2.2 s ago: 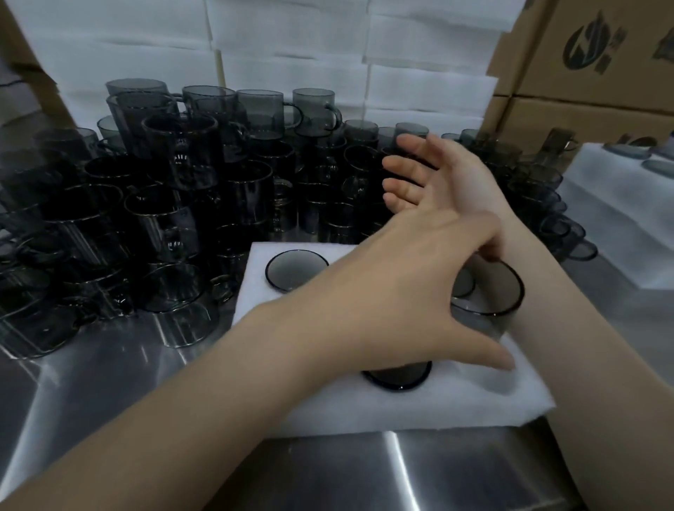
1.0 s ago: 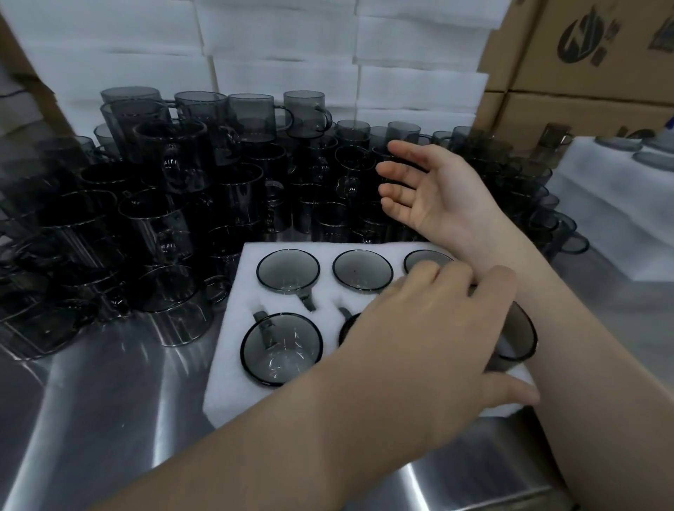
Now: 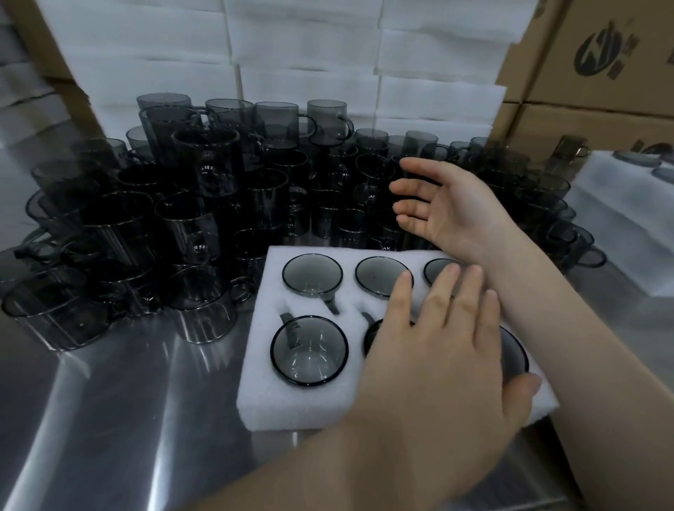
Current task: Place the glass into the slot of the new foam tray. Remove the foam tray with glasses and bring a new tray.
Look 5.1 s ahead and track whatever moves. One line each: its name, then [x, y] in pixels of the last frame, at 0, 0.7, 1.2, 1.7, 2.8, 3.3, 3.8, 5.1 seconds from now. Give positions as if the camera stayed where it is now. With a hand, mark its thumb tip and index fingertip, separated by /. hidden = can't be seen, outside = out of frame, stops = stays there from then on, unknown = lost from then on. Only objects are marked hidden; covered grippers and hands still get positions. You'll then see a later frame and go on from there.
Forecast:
white foam tray filled with mugs: [388, 337] [395, 332] hidden hidden outside stops
right hand: [412, 163]/[396, 161] [454, 443]/[420, 331] unknown

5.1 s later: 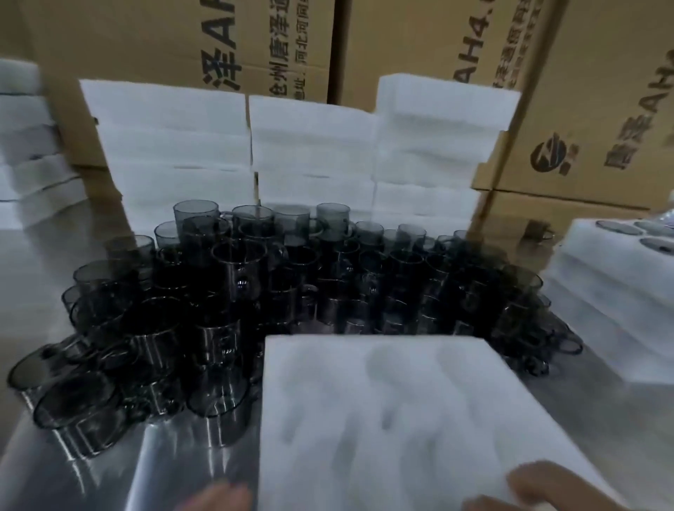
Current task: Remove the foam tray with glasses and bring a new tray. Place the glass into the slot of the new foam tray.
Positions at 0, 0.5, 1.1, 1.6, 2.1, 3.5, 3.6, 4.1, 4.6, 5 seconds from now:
smoked glass mug: [240, 270] [240, 270] [236, 268] [350, 268] [360, 293] [361, 294] [367, 300] [362, 287] [365, 299] [372, 303]

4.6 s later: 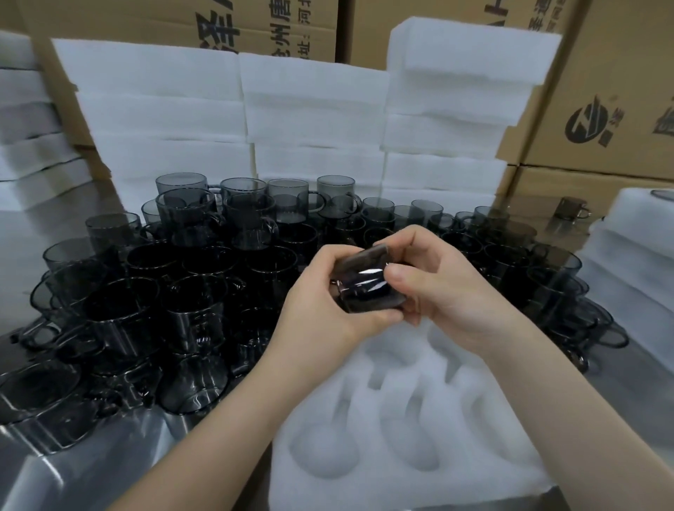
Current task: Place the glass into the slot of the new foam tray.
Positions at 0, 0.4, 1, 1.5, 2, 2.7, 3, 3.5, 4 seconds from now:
smoked glass mug: [368, 280] [376, 286] [375, 288] [347, 259] [344, 252] [358, 273] [342, 259] [358, 268] [370, 278]
left hand: [398, 320]/[372, 259] [405, 324]/[383, 266] [404, 323]/[384, 269] [387, 292]/[349, 244] [326, 227]/[372, 264] [379, 294]/[345, 252] [356, 291]/[334, 230] [375, 294]/[370, 245] [382, 319]/[375, 248]
right hand: [384, 272]/[377, 255] [390, 242]/[394, 261] [367, 251]/[393, 263] [375, 245]/[379, 289] [380, 254]/[362, 271] [396, 218]/[385, 252] [356, 232]/[332, 241] [359, 254]/[364, 246] [385, 223]/[387, 256]

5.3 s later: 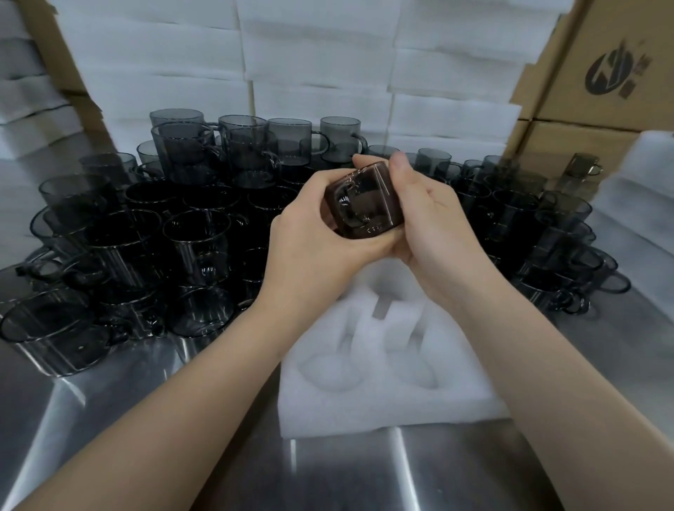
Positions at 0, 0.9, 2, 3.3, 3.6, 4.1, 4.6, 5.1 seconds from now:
smoked glass mug: [364, 200] [383, 200] [401, 210] [353, 206] [359, 206] [332, 248] [325, 266] [331, 275]
left hand: [410, 226]/[368, 172] [372, 231]/[374, 169] [411, 230]/[410, 159] [370, 228]/[353, 150] [359, 221]/[348, 169] [304, 215]/[340, 194] [297, 254]/[342, 225] [326, 235]/[358, 208]
right hand: [391, 154]/[351, 165] [392, 155]/[358, 173] [411, 159]/[368, 176] [364, 180]/[367, 183] [360, 189]/[360, 169] [331, 249]/[336, 216] [324, 289]/[312, 233] [320, 301]/[316, 246]

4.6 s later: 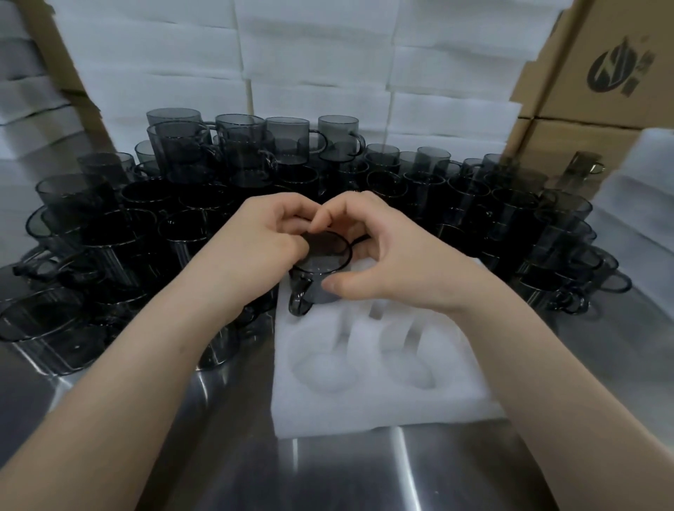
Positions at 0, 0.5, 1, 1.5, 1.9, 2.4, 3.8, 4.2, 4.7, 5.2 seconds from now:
smoked glass mug: [320, 266] [327, 274] [332, 283] stops
smoked glass mug: [247, 161] [247, 161] [247, 161] [247, 161] [248, 163] [337, 189] [356, 209] [370, 227] [359, 200] [370, 237]
left hand: [293, 254]/[338, 224] [322, 234]/[354, 207] [339, 272]/[356, 209] [369, 264]/[359, 260] [371, 268]/[367, 266] [375, 231]/[318, 188] [376, 240]/[351, 191] [390, 257]/[361, 196] [381, 232]/[339, 172] [389, 275]/[382, 185]
right hand: [319, 288]/[307, 233] [316, 301]/[313, 245] [333, 276]/[331, 269] [269, 169]/[274, 117] [256, 155]/[257, 151] [352, 189]/[361, 187] [355, 236]/[366, 197] [372, 175]/[395, 205] [389, 173]/[349, 167] [375, 182]/[385, 208]

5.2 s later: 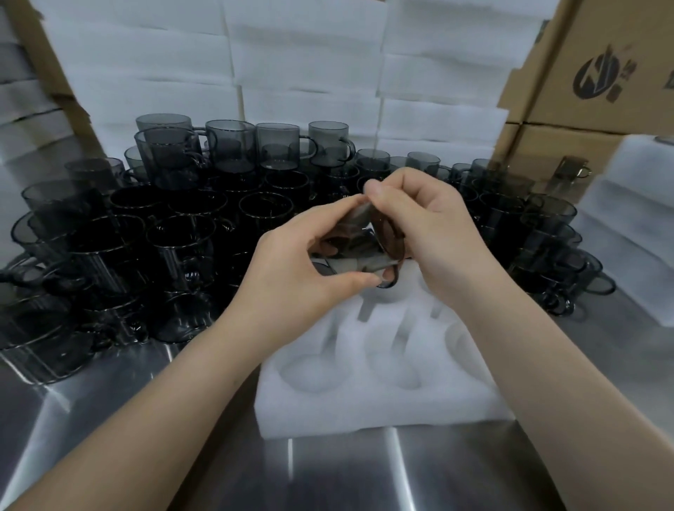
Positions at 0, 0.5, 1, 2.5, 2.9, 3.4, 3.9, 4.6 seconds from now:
smoked glass mug: [358, 242] [345, 220] [359, 229] [334, 201] [335, 194] [355, 211] [369, 213] [370, 224]
left hand: [378, 280]/[369, 191] [358, 252]/[352, 199] [376, 263]/[366, 198] [348, 239]/[332, 186] [337, 213]/[321, 160] [381, 246]/[362, 167] [372, 253]/[362, 174] [377, 267]/[369, 179]
right hand: [363, 188]/[373, 213] [369, 217]/[342, 187] [379, 182]/[353, 207] [371, 182]/[396, 249] [378, 174]/[368, 188] [362, 185]/[339, 169] [386, 167]/[346, 179] [378, 175]/[351, 192]

